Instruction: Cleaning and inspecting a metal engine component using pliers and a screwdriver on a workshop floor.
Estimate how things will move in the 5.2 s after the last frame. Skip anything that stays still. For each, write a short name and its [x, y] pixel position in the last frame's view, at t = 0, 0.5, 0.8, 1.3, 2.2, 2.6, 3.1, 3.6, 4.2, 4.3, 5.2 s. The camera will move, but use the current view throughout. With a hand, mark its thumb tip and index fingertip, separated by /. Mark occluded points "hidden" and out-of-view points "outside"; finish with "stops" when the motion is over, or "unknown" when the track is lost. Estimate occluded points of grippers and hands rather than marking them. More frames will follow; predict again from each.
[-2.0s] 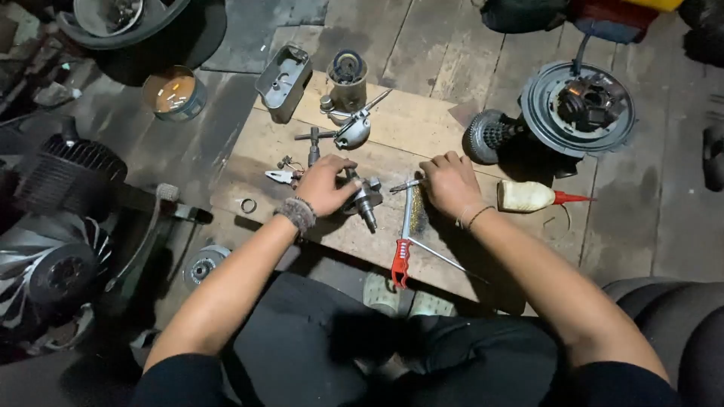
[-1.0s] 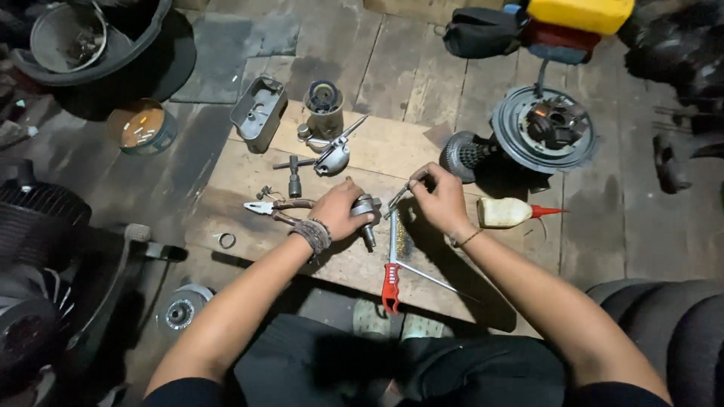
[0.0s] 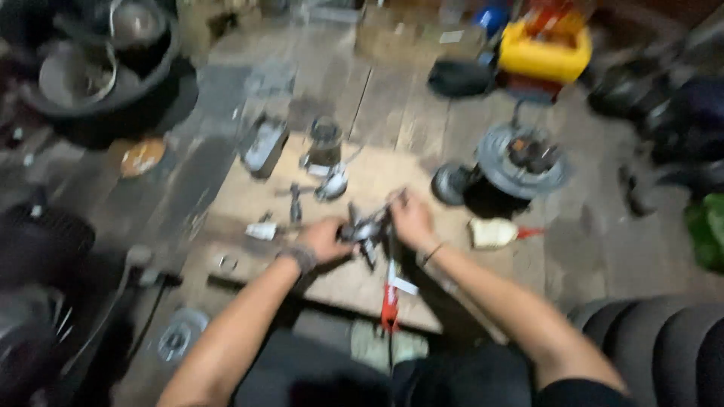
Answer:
metal crankshaft with connecting rod: [361, 231] [361, 234] [366, 231] [367, 230] [369, 228] [368, 227] [372, 228] [376, 227] [373, 225] stops
thin metal screwdriver: [385, 210] [404, 194] [382, 206] [392, 199] [391, 204] [386, 203] [389, 205] [401, 194] [422, 181] [416, 182] [404, 216]
left hand: [354, 248]/[346, 228] [353, 249]/[348, 228] [361, 246]/[355, 227] [364, 242]/[355, 225] [367, 246]/[358, 226] [368, 245]/[360, 224] [373, 245]/[361, 225] [378, 240]/[366, 223] [374, 236]/[362, 222] [365, 225]/[354, 219] [374, 231]/[360, 213]
right hand: [391, 196]/[395, 197] [412, 185]/[411, 182] [387, 203]/[382, 199] [400, 193]/[394, 190] [398, 200]/[394, 196] [389, 202]/[386, 200] [396, 202]/[392, 200] [407, 192]/[403, 190] [435, 176]/[430, 173] [430, 176]/[425, 171] [414, 220]/[412, 215]

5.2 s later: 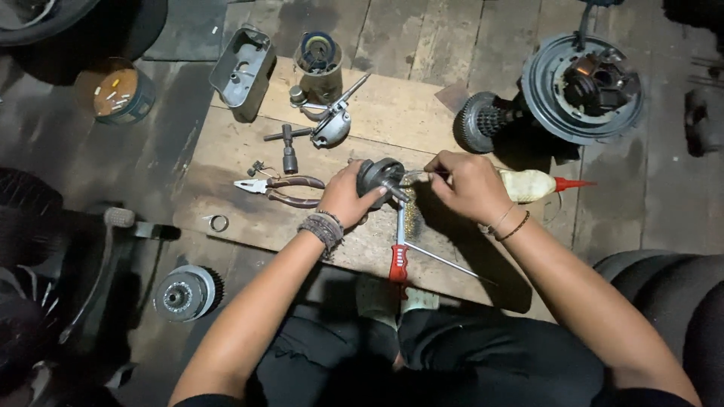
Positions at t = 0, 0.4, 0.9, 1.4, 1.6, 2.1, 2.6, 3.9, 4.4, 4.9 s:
thin metal screwdriver: [422, 173] [422, 162] [424, 174] [419, 177] [416, 178] [413, 183] stops
left hand: [385, 189]/[368, 165] [390, 185]/[369, 167] [397, 199]/[380, 174] [391, 189]/[373, 167] stops
right hand: [435, 179]/[433, 172] [439, 178]/[438, 172] [438, 184]/[432, 170] [427, 186]/[418, 177] [427, 187]/[421, 173] [425, 194]/[419, 175] [426, 195]/[419, 178] [426, 187]/[417, 173] [423, 199]/[422, 188] [420, 192]/[417, 185]

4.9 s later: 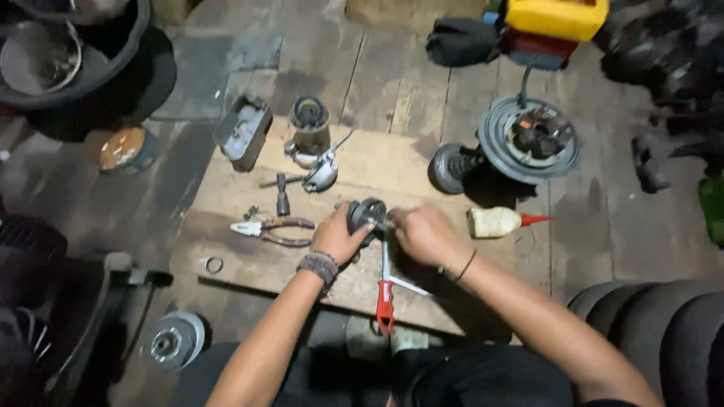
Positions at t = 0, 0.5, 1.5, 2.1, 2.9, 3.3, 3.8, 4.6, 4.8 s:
metal crankshaft with connecting rod: [366, 216] [367, 217] [367, 218] [367, 217] [366, 218] [359, 227] stops
thin metal screwdriver: [388, 223] [392, 221] [398, 215] [394, 213] [429, 191] [413, 198] [410, 212] [394, 220] [393, 229]
left hand: [371, 225]/[354, 209] [372, 224]/[355, 210] [372, 226]/[354, 204] [371, 227]/[354, 205] [369, 225]/[354, 206] [360, 215]/[350, 206] [374, 212]/[353, 195] [366, 213]/[360, 206] [364, 215]/[359, 207]
right hand: [398, 228]/[396, 222] [404, 231]/[396, 219] [412, 224]/[404, 211] [406, 223]/[399, 213] [445, 204]/[439, 193] [424, 206]/[418, 198] [421, 216]/[421, 209] [405, 229]/[409, 224] [405, 239]/[405, 232]

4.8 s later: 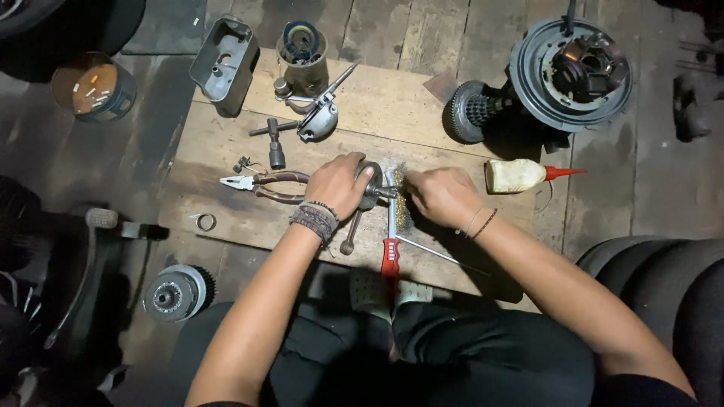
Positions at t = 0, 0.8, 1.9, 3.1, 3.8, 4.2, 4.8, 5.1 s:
metal crankshaft with connecting rod: [369, 185] [362, 190] stops
thin metal screwdriver: [402, 183] [394, 188] [392, 188] [386, 181] [389, 178] [392, 188] [390, 188] [389, 180]
left hand: [369, 168]/[363, 158] [363, 189]/[351, 168] [363, 208]/[350, 178] stops
right hand: [415, 196]/[415, 187] [414, 196]/[417, 191] [408, 200]/[412, 190] [403, 185]/[413, 186] [406, 185]/[412, 184] [408, 196]/[418, 196] [410, 195]/[419, 195] [404, 189]/[411, 186]

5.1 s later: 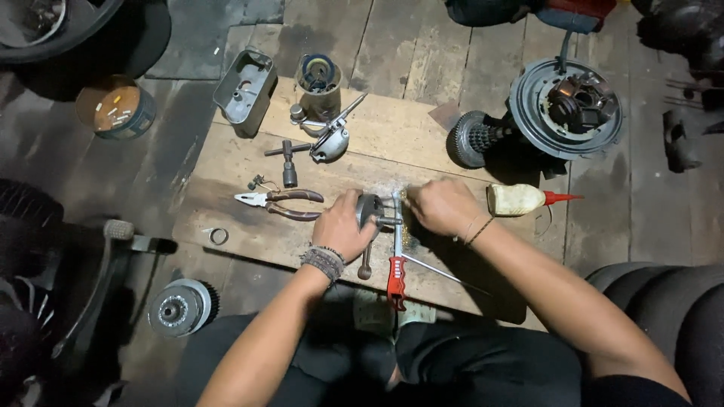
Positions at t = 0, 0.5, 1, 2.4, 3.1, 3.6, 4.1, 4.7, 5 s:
metal crankshaft with connecting rod: [368, 211] [369, 213] [368, 215] [373, 226] [369, 215] stops
thin metal screwdriver: [397, 200] [399, 208] [399, 209] [405, 218] [418, 191] [414, 198] [401, 199] [410, 191] [415, 170]
left hand: [373, 222]/[361, 198] [373, 224]/[362, 199] [372, 226]/[358, 200] [378, 239]/[367, 208] [370, 224]/[362, 198] [371, 213]/[361, 192] stops
right hand: [411, 208]/[418, 207] [411, 213]/[419, 217] [413, 218]/[422, 217] [414, 216]/[421, 217] [426, 199]/[437, 196] [422, 204]/[429, 202] [412, 204]/[418, 201] [420, 199]/[427, 197] [426, 184]/[433, 184]

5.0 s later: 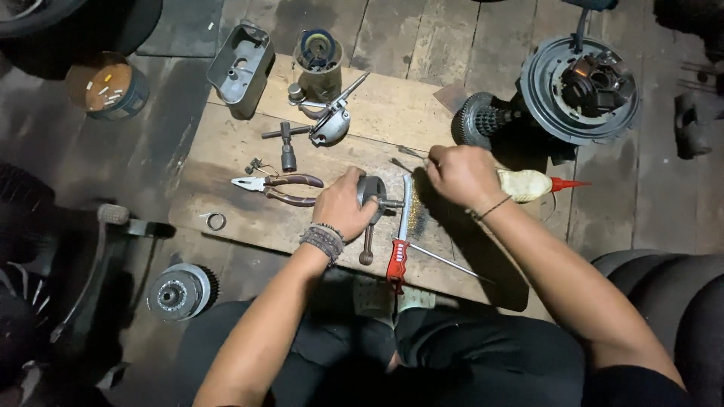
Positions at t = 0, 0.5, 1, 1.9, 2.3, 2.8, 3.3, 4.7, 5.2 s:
thin metal screwdriver: [419, 155] [423, 157] [402, 184] [402, 182] [404, 193] [402, 187] [402, 180] stops
right hand: [430, 169]/[437, 170] [431, 170]/[439, 168] [412, 189]/[422, 190] [409, 188]/[418, 190] [415, 200]/[424, 200] [414, 191]/[420, 193] stops

